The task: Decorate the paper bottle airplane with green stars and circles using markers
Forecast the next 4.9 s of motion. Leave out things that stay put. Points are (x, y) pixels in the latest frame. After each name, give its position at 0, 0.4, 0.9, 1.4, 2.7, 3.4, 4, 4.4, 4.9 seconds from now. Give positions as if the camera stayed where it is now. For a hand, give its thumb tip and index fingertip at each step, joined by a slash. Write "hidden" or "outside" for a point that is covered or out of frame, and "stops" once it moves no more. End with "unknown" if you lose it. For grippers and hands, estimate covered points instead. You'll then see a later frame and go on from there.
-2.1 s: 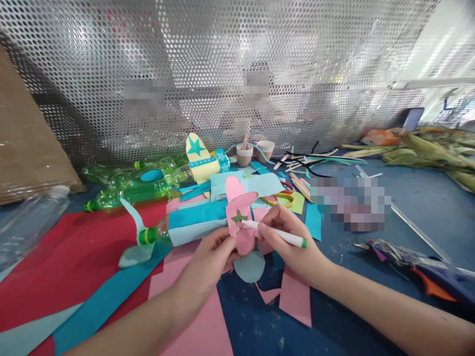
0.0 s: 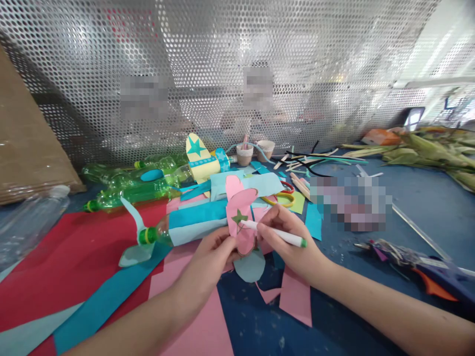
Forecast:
right hand: (257, 225)/(267, 231) (255, 226)/(265, 233) (255, 227)/(263, 232) (250, 234)/(258, 234) (250, 234)/(255, 231) (266, 217)/(265, 225) (257, 225)/(269, 231) stops

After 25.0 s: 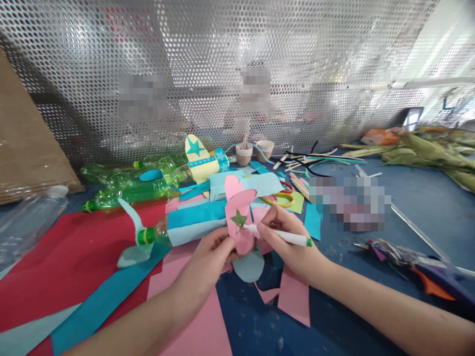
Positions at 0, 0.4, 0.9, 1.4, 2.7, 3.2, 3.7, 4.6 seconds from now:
white marker with green end: (278, 234) (278, 235) (277, 235) (276, 236) (280, 243) (279, 246) (274, 241) (279, 241)
left hand: (247, 236)/(254, 237) (248, 236)/(254, 237) (248, 235)/(253, 236) (248, 236)/(253, 237) (248, 237)/(249, 245) (243, 240)/(245, 247) (246, 239)/(249, 238) (249, 237)/(252, 236)
right hand: (256, 225)/(268, 235) (255, 226)/(268, 235) (255, 226)/(266, 234) (254, 227)/(266, 234) (266, 236)/(266, 238) (266, 235)/(270, 247) (261, 232)/(269, 244) (263, 234)/(273, 241)

